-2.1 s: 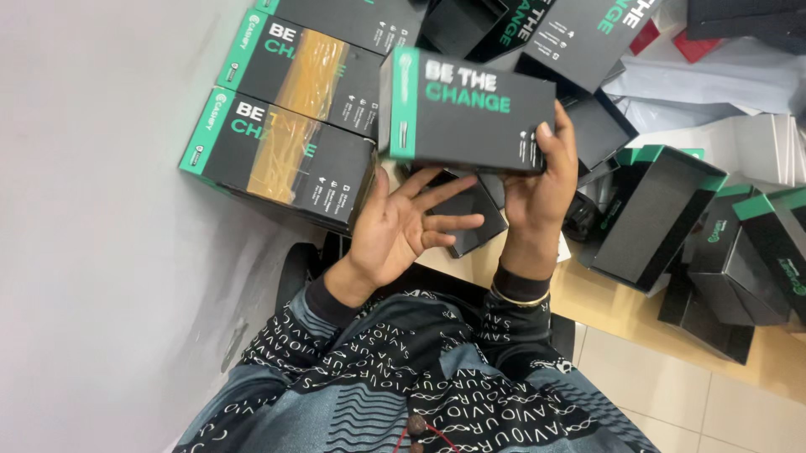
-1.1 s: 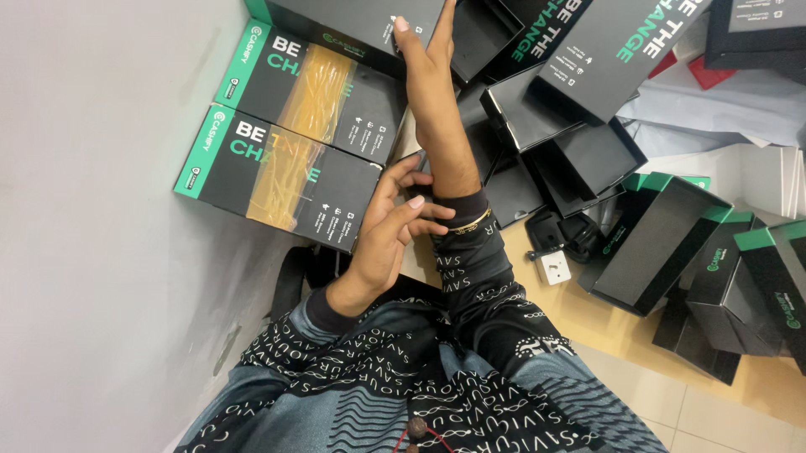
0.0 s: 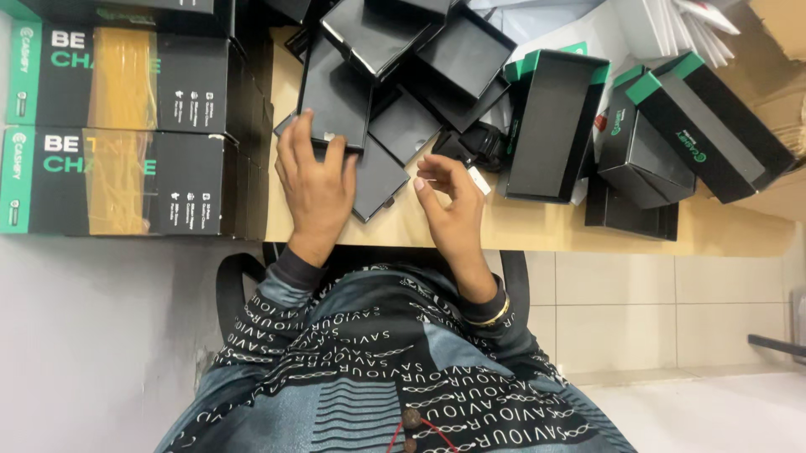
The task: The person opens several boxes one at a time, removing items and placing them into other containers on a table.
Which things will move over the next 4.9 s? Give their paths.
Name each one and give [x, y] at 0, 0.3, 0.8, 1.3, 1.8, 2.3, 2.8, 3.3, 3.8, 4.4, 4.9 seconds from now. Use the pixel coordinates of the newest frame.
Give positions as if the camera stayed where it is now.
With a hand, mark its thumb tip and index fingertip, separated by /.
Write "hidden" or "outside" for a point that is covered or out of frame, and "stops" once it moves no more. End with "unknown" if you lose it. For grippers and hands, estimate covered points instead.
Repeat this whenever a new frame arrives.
black box tray with torn white edge: [335, 96] [344, 122] [343, 157] [314, 181] [350, 160] [321, 129] [298, 106] [356, 122] [364, 128] [394, 109] [419, 99]
black Cashify box tray: [466, 53] [466, 53] [466, 53] [466, 53] [466, 53] [454, 88] [441, 119] [414, 138] [411, 159] [479, 150] [485, 182]
left hand: [352, 159]/[341, 138] [371, 179]/[357, 171] [391, 226]/[387, 218] [288, 229]/[335, 189] [302, 183]/[377, 152] [293, 170]/[346, 110] [263, 139]/[321, 101] [340, 152]/[384, 136] [369, 150]/[386, 119] [356, 125]/[400, 119] [365, 116]/[348, 81]
right hand: [418, 179]/[426, 157] [391, 196]/[403, 166] [387, 192]/[376, 162] [365, 210]/[357, 166] [448, 127]/[453, 102] [447, 107]/[448, 106] [496, 135]/[497, 130] [446, 107]/[441, 107] [438, 128]/[418, 115] [465, 157]/[467, 123] [515, 184]/[472, 143]

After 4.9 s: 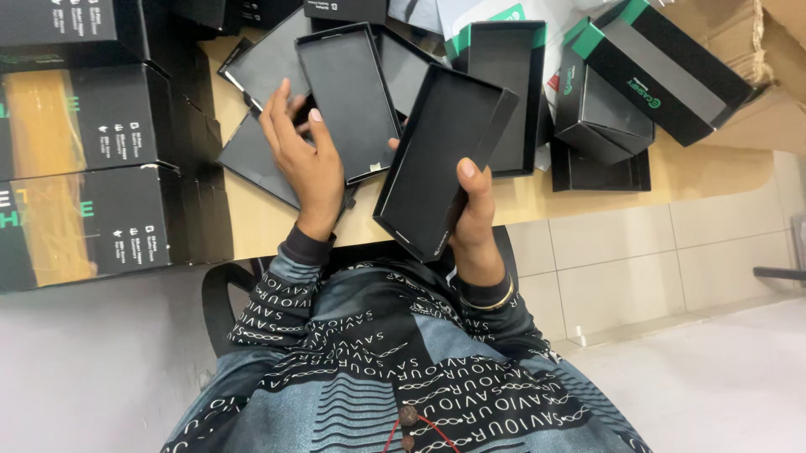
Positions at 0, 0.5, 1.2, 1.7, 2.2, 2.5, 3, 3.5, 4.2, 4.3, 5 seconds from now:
black Cashify box tray: [443, 164] [421, 186] [401, 168] [386, 153] [423, 159] [418, 115] [376, 112] [349, 125] [371, 162] [367, 163] hidden
black and green Be The Change box lid: [504, 82] [504, 82] [504, 82] [478, 103] [499, 101] [506, 97] [420, 170] [404, 156] [412, 155] [405, 155] [311, 149]
left hand: [314, 116]/[287, 83] [383, 186]/[416, 175] [364, 176]/[409, 170] [356, 166]/[398, 163] [440, 206]/[398, 116] [438, 143]/[388, 75] [367, 134]/[404, 149] [393, 168]/[377, 102] [376, 181]/[347, 117] [372, 182]/[345, 118] [367, 219]/[318, 114]
right hand: [467, 161]/[422, 125] [460, 159]/[441, 177] [496, 131]/[520, 113] [484, 144]/[507, 108] [517, 147]/[554, 122] [493, 156]/[528, 112] [450, 148]/[457, 134] [423, 220]/[428, 127] [417, 211]/[420, 120] [414, 213]/[411, 124] [334, 184]/[322, 111]

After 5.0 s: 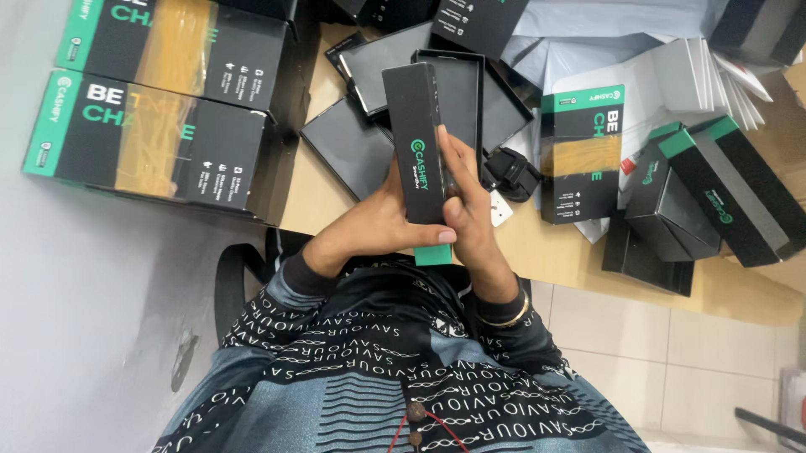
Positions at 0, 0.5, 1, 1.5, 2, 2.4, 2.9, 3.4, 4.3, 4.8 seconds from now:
black box tray with torn white edge: [456, 101] [456, 101] [456, 101] [456, 101] [456, 101] [464, 84] [480, 107] [490, 121] [442, 109] [461, 100]
black and green Be The Change box lid: [419, 161] [351, 115] [246, 3] outside stops
black and green box lid with yellow tape: [584, 154] [584, 154] [584, 154] [584, 154] [584, 154] [584, 154] [584, 154] [565, 113] [484, 146] [494, 135]
left hand: [451, 239]/[431, 133] [262, 119]/[359, 122] [269, 128]/[289, 94] [302, 147]/[303, 112] [399, 156]/[395, 126] [406, 154]/[394, 124] [416, 143]/[470, 152] [424, 166]/[481, 166] [420, 185]/[431, 133] [441, 157]/[435, 107]
right hand: [444, 198]/[441, 131] [431, 89]/[416, 54] [325, 70]/[354, 28] [253, 81]/[270, 66] [420, 165]/[428, 144] [443, 173]/[442, 162] [502, 167]/[505, 153] [525, 132]/[594, 87] [485, 134]/[500, 90] [506, 117]/[463, 105]

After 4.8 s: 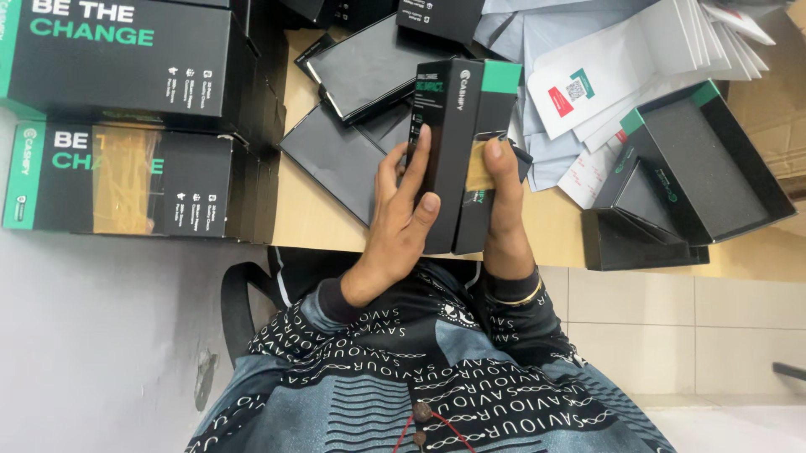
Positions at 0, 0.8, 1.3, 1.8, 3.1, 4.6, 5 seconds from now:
black box tray with torn white edge: [441, 151] [429, 149] [413, 133] [433, 153] hidden hidden hidden
black and green box lid with yellow tape: [489, 157] [508, 148] [454, 159] [466, 165] [402, 182] [131, 169] [131, 169]
left hand: [433, 195]/[421, 136] [409, 191]/[425, 129] [391, 171]/[431, 172] [440, 214]/[423, 113] [351, 216]/[405, 175] [417, 222]/[432, 210] [537, 232]/[545, 228]
right hand: [497, 143]/[451, 128] [517, 167]/[519, 107] [462, 201]/[437, 197] [523, 178]/[510, 123] [427, 152]/[451, 99] [415, 195]/[437, 204] [604, 208]/[619, 208]

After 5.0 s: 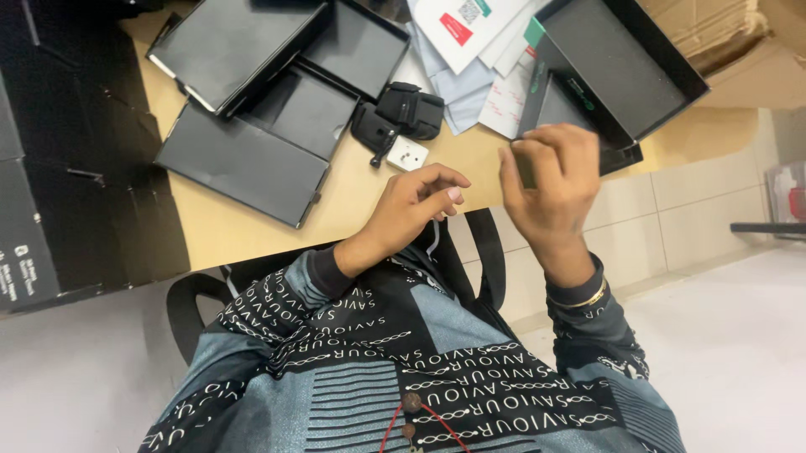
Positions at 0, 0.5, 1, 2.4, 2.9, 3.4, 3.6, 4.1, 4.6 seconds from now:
open black box lid with green corners: [617, 63] [596, 58] [449, 83] [469, 93] stops
black and green Cashify box lid: [548, 101] [548, 101] [548, 101] [615, 70] [408, 120] [401, 86] [387, 79] [383, 73] [387, 82]
black box tray with Big Impact print: hidden [553, 114] [553, 114] [586, 80] [365, 145] [331, 133] [320, 126] [305, 108] [310, 109]
left hand: [455, 192]/[464, 185] [462, 191]/[475, 182] [436, 152]/[416, 97] [450, 169]/[441, 108] [394, 177]/[398, 123] [346, 172]/[362, 134] [327, 155]/[336, 123] [266, 131]/[290, 106] [274, 127]/[295, 99]
right hand: [508, 151]/[520, 149] [593, 126]/[613, 125] [432, 182]/[459, 174] [563, 157]/[637, 140] [407, 201]/[424, 189] [414, 171]/[442, 135] [410, 165]/[437, 129] [413, 162]/[446, 126] [410, 160]/[433, 132]

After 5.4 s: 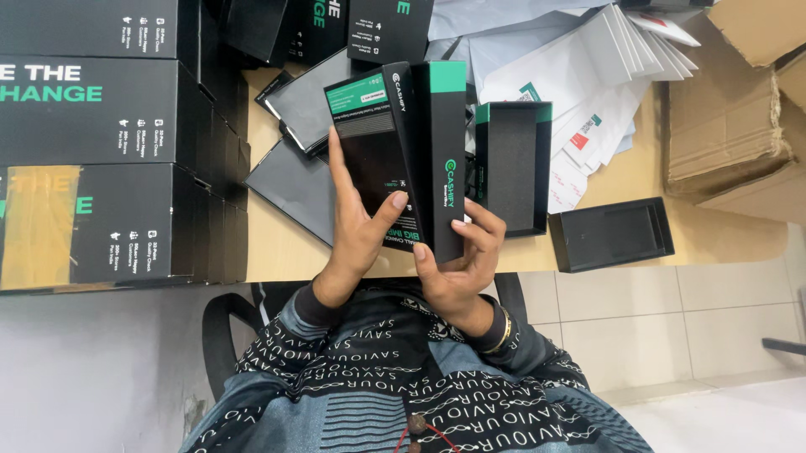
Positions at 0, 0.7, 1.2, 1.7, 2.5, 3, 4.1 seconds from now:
black and green Cashify box lid: [445, 161] [396, 183] [401, 184] [417, 182] [467, 163] [371, 192] [71, 3]
black box tray with Big Impact print: [380, 157] [363, 186] [368, 188] [383, 186] [416, 165] [344, 174] hidden
left hand: [403, 193]/[332, 128] [377, 221]/[359, 142] [381, 220]/[370, 143] [391, 216]/[380, 132] [438, 212]/[399, 133] [404, 248]/[342, 158] [271, 155]/[195, 101]
right hand: [420, 244]/[458, 221] [412, 252]/[429, 179] [417, 244]/[431, 168] [431, 240]/[443, 164] [483, 213]/[443, 189] [419, 244]/[381, 208] [196, 49]/outside

